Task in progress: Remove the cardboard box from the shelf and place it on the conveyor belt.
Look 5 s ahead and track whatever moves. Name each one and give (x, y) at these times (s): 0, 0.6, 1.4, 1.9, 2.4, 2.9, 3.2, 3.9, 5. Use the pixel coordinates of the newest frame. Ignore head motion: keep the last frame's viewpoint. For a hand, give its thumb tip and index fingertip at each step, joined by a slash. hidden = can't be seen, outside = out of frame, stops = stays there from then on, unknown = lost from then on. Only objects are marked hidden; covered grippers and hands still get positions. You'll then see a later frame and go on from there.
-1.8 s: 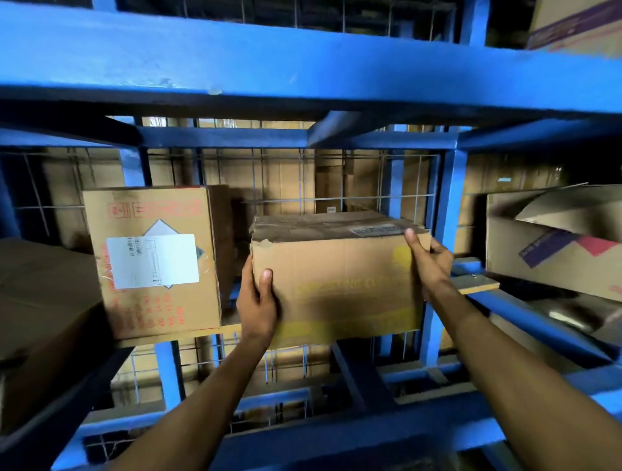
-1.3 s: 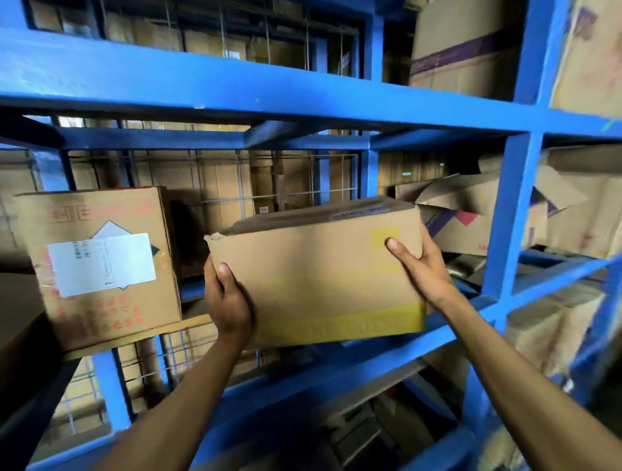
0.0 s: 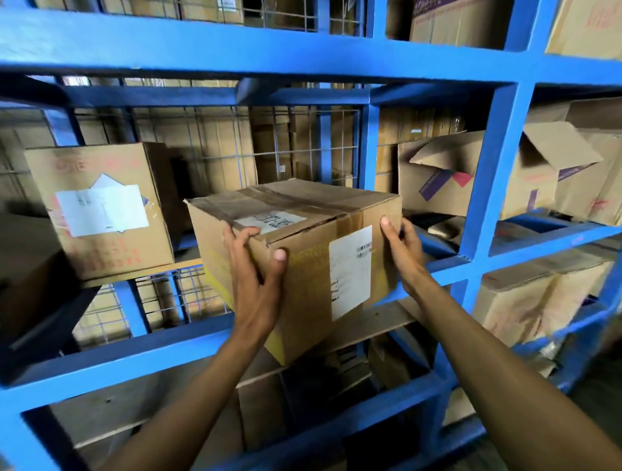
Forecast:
cardboard box with yellow print: (296, 260) (447, 294) hidden hidden hidden hidden hidden hidden hidden
left hand: (282, 250)/(265, 227) (371, 234)/(370, 212) outside unknown
right hand: (383, 219)/(383, 218) outside/(619, 275) unknown

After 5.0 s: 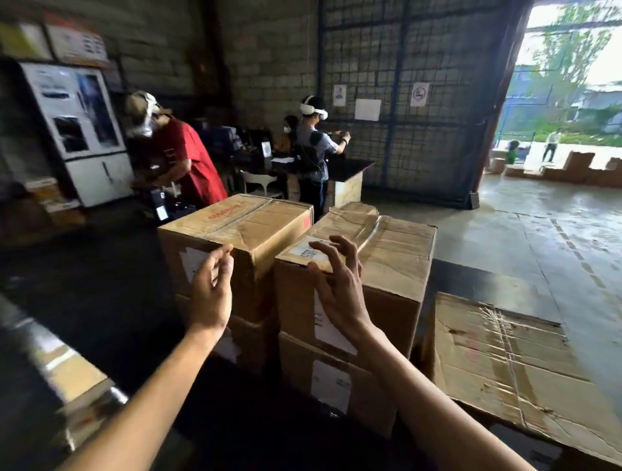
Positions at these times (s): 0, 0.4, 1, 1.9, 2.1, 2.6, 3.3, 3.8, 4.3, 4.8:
left hand: (229, 256)/(233, 245) outside unknown
right hand: (311, 265)/(313, 243) (93, 343)/(99, 301) unknown

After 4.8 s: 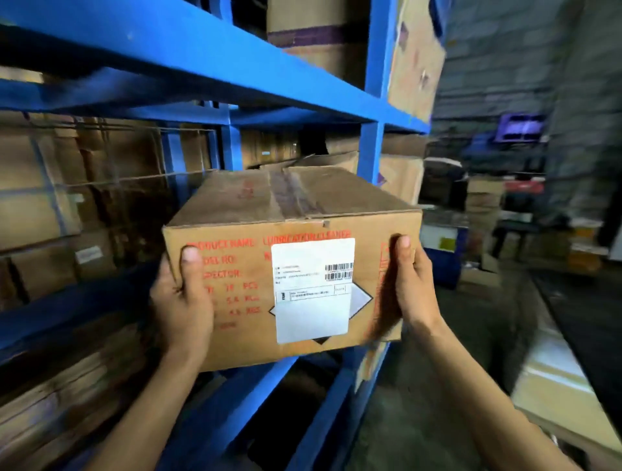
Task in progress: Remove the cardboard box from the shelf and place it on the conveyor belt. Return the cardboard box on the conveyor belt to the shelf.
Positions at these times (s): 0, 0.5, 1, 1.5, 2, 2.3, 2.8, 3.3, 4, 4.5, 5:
cardboard box with red print and white label: (294, 269) (505, 298) outside hidden hidden hidden hidden hidden hidden hidden hidden
left hand: (186, 249)/(200, 244) (454, 262)/(445, 260) outside unknown
right hand: (401, 233)/(384, 227) outside unknown

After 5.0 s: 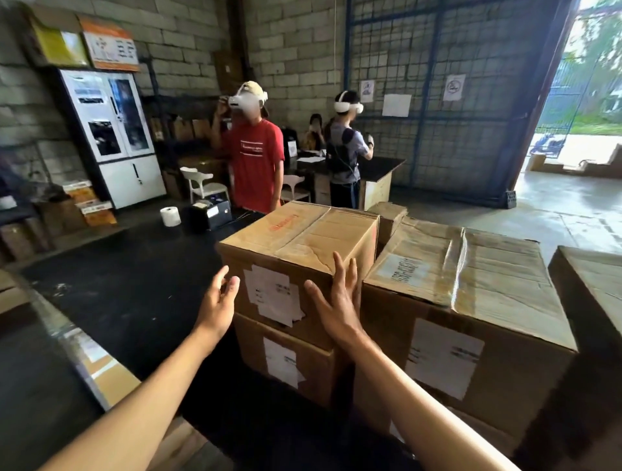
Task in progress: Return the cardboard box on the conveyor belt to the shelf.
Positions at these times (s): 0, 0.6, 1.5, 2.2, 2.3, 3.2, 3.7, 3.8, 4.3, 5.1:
cardboard box with red print and overlapping white labels: (296, 267) (297, 270) (219, 268) outside outside hidden hidden hidden hidden hidden
left hand: (236, 276)/(228, 266) (233, 254)/(227, 249) (121, 232)/(125, 230) unknown
right hand: (306, 282)/(335, 250) (308, 280)/(344, 259) (273, 215)/(273, 207) (46, 290)/(9, 292) outside unknown

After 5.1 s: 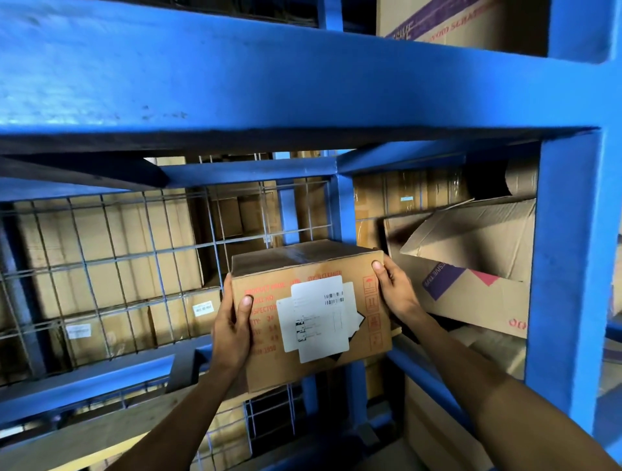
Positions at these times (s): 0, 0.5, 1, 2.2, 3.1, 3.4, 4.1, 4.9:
left hand: (247, 297)/(229, 274) (291, 311)/(242, 264) (308, 340)/(286, 274) (350, 366)/(330, 299) unknown
right hand: (375, 263)/(371, 255) (366, 288)/(375, 253) (336, 303)/(365, 265) (383, 344)/(407, 295) unknown

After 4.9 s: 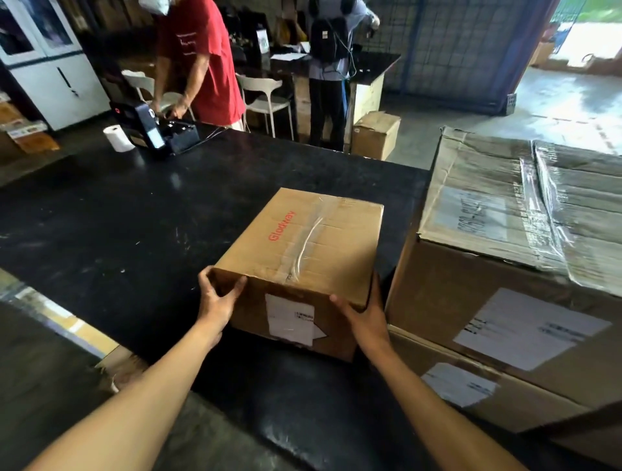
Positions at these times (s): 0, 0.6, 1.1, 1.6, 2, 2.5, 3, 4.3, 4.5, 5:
cardboard box with red print and white label: (301, 272) (117, 352) hidden hidden hidden hidden hidden hidden hidden hidden
left hand: (246, 277)/(218, 265) outside unknown
right hand: (329, 292)/(368, 264) (195, 246)/(212, 216) unknown

